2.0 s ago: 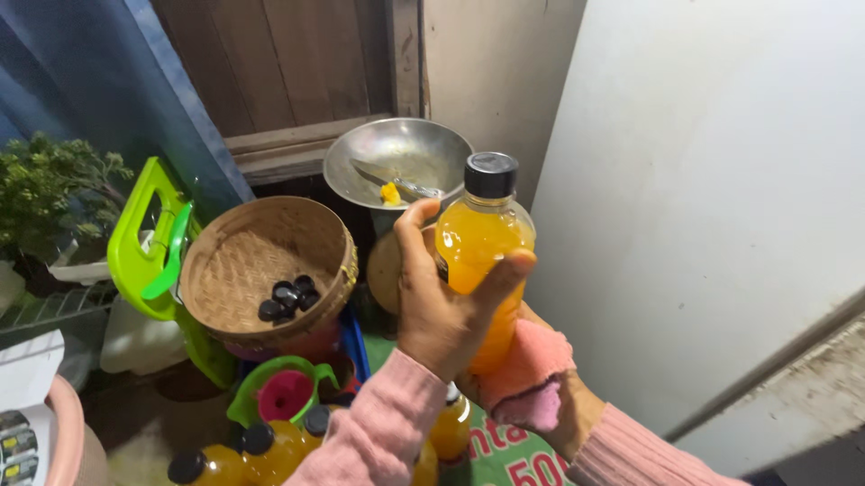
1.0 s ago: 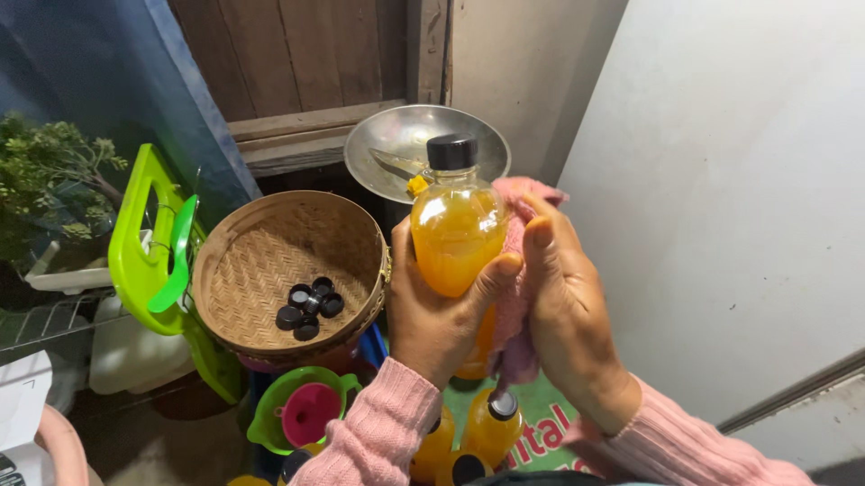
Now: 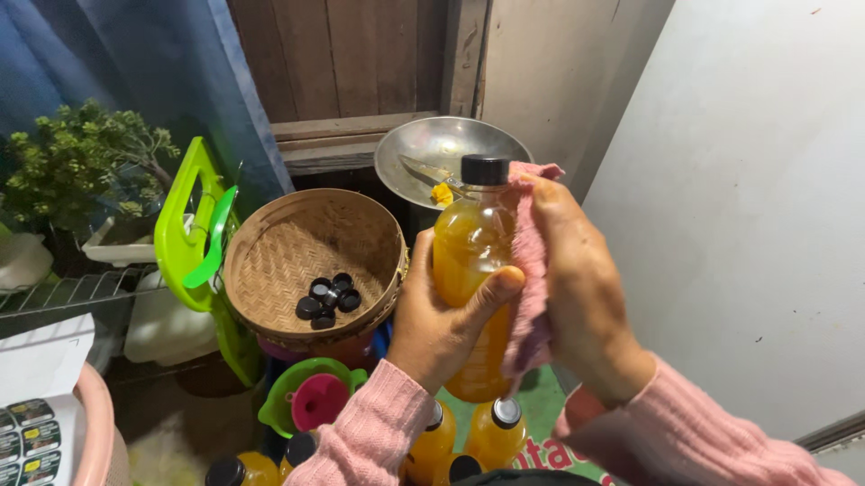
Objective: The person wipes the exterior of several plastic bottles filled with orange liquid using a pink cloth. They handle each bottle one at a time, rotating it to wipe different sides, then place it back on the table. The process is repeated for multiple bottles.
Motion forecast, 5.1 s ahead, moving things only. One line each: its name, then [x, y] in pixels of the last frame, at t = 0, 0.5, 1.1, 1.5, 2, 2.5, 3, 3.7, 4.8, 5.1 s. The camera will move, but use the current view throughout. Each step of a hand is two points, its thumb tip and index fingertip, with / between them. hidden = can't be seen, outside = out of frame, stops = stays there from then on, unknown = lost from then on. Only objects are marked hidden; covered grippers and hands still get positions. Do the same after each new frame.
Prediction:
pink cloth: [528, 270] [526, 317] [548, 368] [527, 353] [514, 252] [542, 309] [534, 321] [516, 366] [504, 365] [491, 365]
black-capped bottle of orange liquid: [477, 277] [480, 237] [485, 241] [473, 223] [467, 265] [474, 285] [469, 285] [472, 265] [450, 296] [448, 296]
left hand: [511, 279]/[479, 235] [521, 245]/[472, 200] [509, 231]/[480, 193] [545, 239]/[432, 186] [497, 234]/[460, 199] [493, 253]/[468, 219] [491, 258]/[464, 214] [532, 282]/[433, 205] [480, 276]/[435, 240] [480, 277]/[444, 244]
right hand: [551, 190]/[501, 177] [543, 225]/[498, 211] [492, 294]/[459, 293] [532, 256]/[483, 254] [557, 185]/[499, 149] [504, 204]/[472, 207] [504, 218]/[471, 206] [502, 294]/[465, 295] [486, 269]/[450, 278] [499, 260]/[460, 272]

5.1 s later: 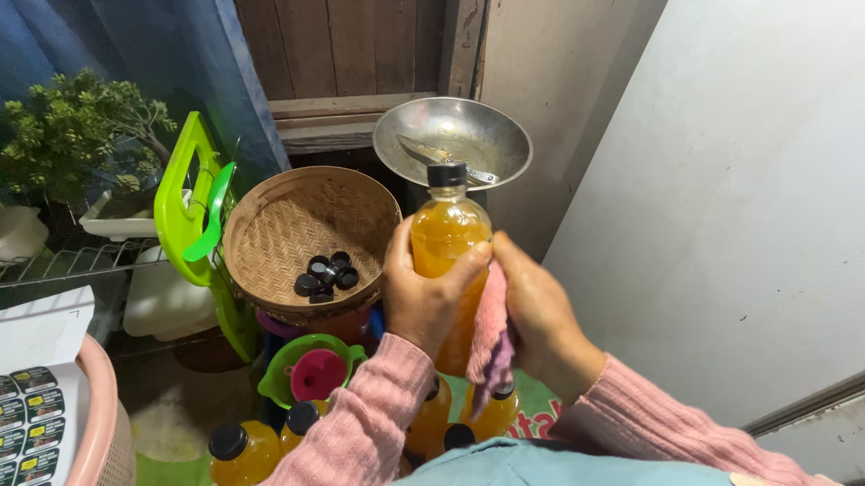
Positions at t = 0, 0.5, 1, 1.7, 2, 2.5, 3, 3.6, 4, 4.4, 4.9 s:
pink cloth: [491, 335] [515, 337] [498, 343] [510, 362] [500, 268] [434, 245] [463, 328] [508, 268] [536, 272] [513, 317] [499, 343]
black-capped bottle of orange liquid: [450, 267] [466, 270] [456, 245] [449, 260] [436, 270] [400, 246] [423, 257] [460, 289] [475, 266] [462, 313] [456, 344]
left hand: [482, 248]/[448, 216] [496, 252]/[463, 213] [497, 236]/[434, 187] [438, 230]/[452, 202] [413, 222]/[439, 218] [370, 198]/[415, 207] [393, 205]/[416, 210] [455, 242]/[456, 224] [497, 259]/[467, 214] [461, 361]/[432, 319] [429, 385]/[438, 375]
right hand: [501, 234]/[462, 246] [496, 244]/[460, 249] [472, 286]/[440, 298] [482, 303]/[469, 316] [515, 208]/[490, 201] [427, 294]/[412, 239] [470, 243]/[447, 232] [470, 168]/[437, 193] [457, 218]/[474, 203] [446, 287]/[456, 253] [446, 345]/[440, 305]

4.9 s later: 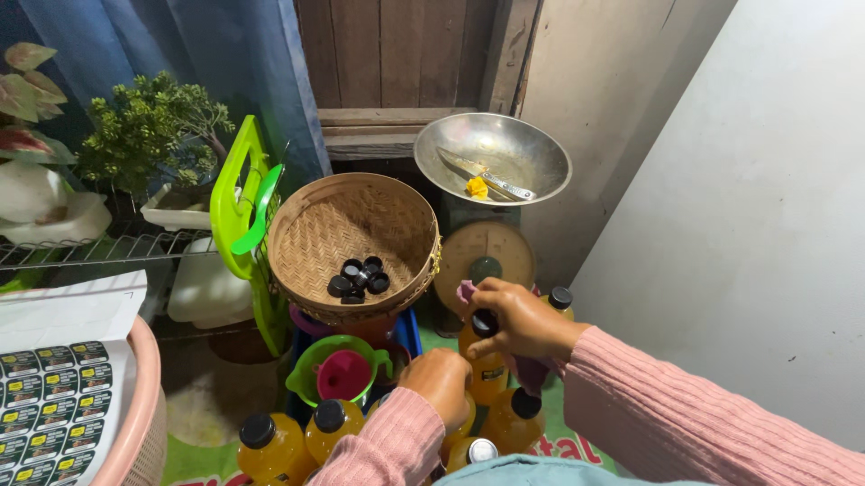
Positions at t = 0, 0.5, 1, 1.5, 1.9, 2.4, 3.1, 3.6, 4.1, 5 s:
pink cloth: [527, 362] [457, 315] [472, 315] [529, 349] [534, 327] [525, 340] [596, 254] [647, 187] [611, 327] [558, 287]
black-capped bottle of orange liquid: hidden [513, 307] [513, 307] [508, 317] [504, 324] [502, 325] [527, 272] [581, 271] [525, 293] [474, 311]
left hand: [454, 398]/[463, 389] [452, 397]/[465, 387] [456, 399]/[465, 391] [452, 399]/[464, 389] [456, 402]/[462, 392] [456, 399]/[463, 392] [546, 318]/[498, 223] [595, 244]/[581, 219] [515, 267]/[521, 260] [472, 285]/[491, 269]
right hand: [473, 359]/[469, 319] [466, 366]/[453, 332] [480, 383]/[470, 337] [504, 357]/[481, 322] [502, 312]/[498, 284] [504, 324]/[503, 294] [558, 231]/[546, 199] [637, 100]/[610, 85] [594, 413]/[588, 334] [516, 326]/[528, 259]

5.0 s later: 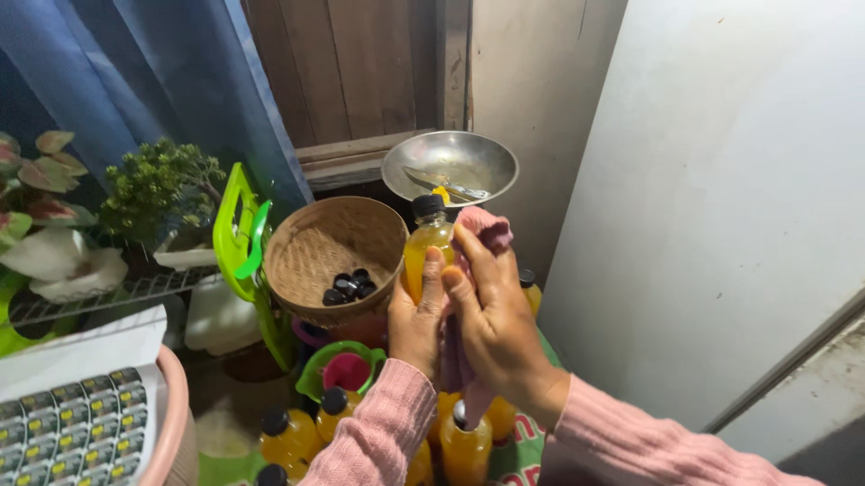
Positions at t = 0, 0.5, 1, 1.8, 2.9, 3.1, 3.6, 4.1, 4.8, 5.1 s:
pink cloth: [481, 243] [473, 305] [454, 279] [468, 289] [484, 330] [476, 334] [478, 332] [488, 329] [489, 272] [490, 330]
black-capped bottle of orange liquid: [432, 277] [425, 286] [437, 254] [430, 270] [444, 231] [423, 236] [425, 237] [424, 238] [445, 259] [446, 250]
left hand: [426, 255]/[446, 246] [402, 251]/[421, 270] [421, 231]/[434, 238] [429, 225]/[435, 231] [481, 237]/[418, 194] [460, 225]/[401, 197] [460, 231]/[409, 198] [457, 232]/[411, 200] [474, 265]/[440, 218] [473, 257]/[431, 207]
right hand: [454, 275]/[459, 228] [456, 212]/[421, 231] [458, 219]/[460, 204] [462, 212]/[437, 215] [454, 287]/[440, 294] [468, 274]/[452, 290] [458, 272]/[439, 295] [450, 289]/[436, 303] [487, 190]/[453, 187] [478, 241]/[449, 237]

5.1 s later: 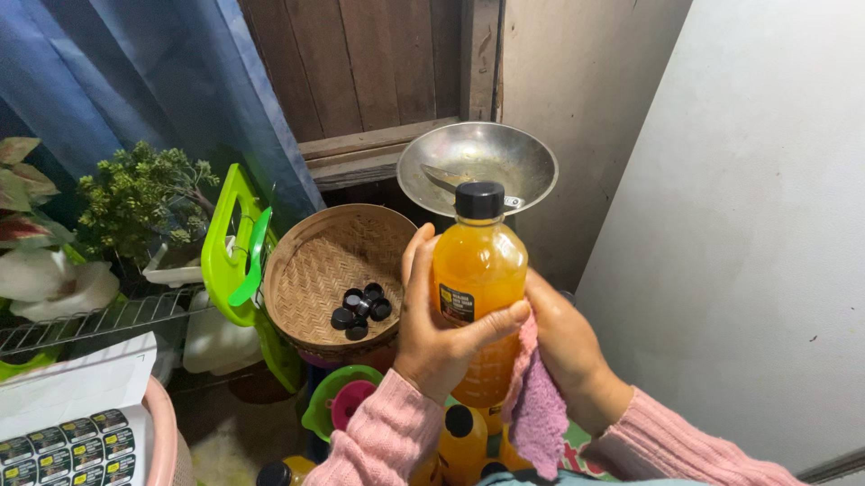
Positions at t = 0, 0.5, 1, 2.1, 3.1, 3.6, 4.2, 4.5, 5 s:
pink cloth: [535, 398] [535, 418] [530, 411] [507, 316] [547, 268] [559, 320] [536, 292] [527, 255] [485, 271]
black-capped bottle of orange liquid: [480, 294] [488, 266] [471, 272] [478, 356] [476, 346] [490, 353] stops
left hand: [517, 314]/[460, 239] [537, 294]/[476, 214] [522, 289]/[454, 228] [504, 343]/[476, 292] [520, 342]/[475, 290] [535, 353]/[491, 284] [536, 357]/[491, 281] [524, 358]/[484, 294] [532, 372]/[498, 303]
right hand: [519, 280]/[482, 273] [482, 327]/[445, 354] [503, 305]/[485, 338] [486, 262]/[480, 244] [561, 200]/[541, 192] [555, 312]/[477, 206] [506, 235]/[467, 243] [548, 207]/[504, 206] [501, 243]/[485, 257]

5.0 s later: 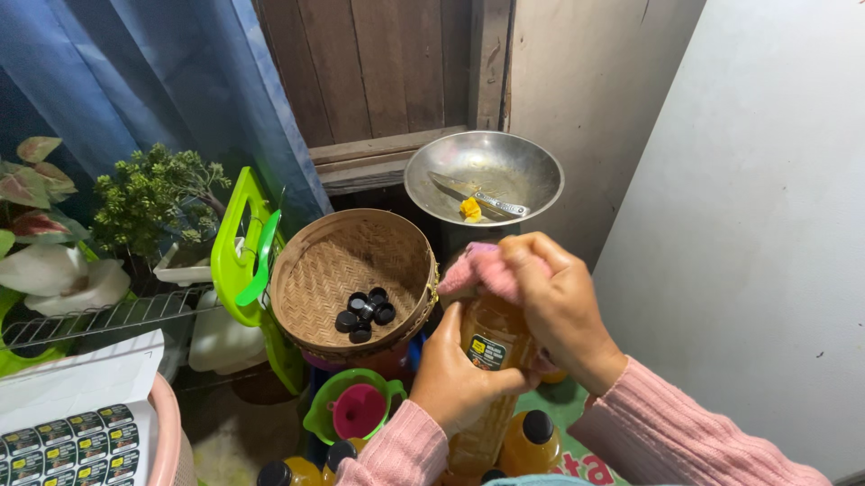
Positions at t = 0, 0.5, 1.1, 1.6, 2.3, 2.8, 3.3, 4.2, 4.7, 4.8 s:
pink cloth: [489, 274] [495, 266] [474, 253] [502, 297] [499, 437] [505, 402] [508, 261] [502, 424] [511, 389] [513, 389]
black-capped bottle of orange liquid: [491, 358] [494, 353] [445, 318] [464, 323] [477, 314] [449, 309] [487, 327] [471, 302] [457, 295] [457, 298]
left hand: [534, 375]/[501, 306] [533, 369]/[497, 301] [454, 274]/[443, 259] [476, 287]/[463, 263] [487, 285]/[457, 247] [479, 279]/[430, 265] [517, 320]/[489, 274] [497, 294]/[475, 255] [467, 263]/[463, 259] [462, 257]/[456, 255]
right hand: [505, 246]/[489, 260] [501, 243]/[493, 250] [481, 300]/[468, 250] [491, 234]/[436, 235] [477, 315]/[440, 334] [489, 297]/[451, 308] [517, 210]/[465, 218] [473, 314]/[441, 325] [512, 288]/[486, 289] [512, 289]/[486, 292]

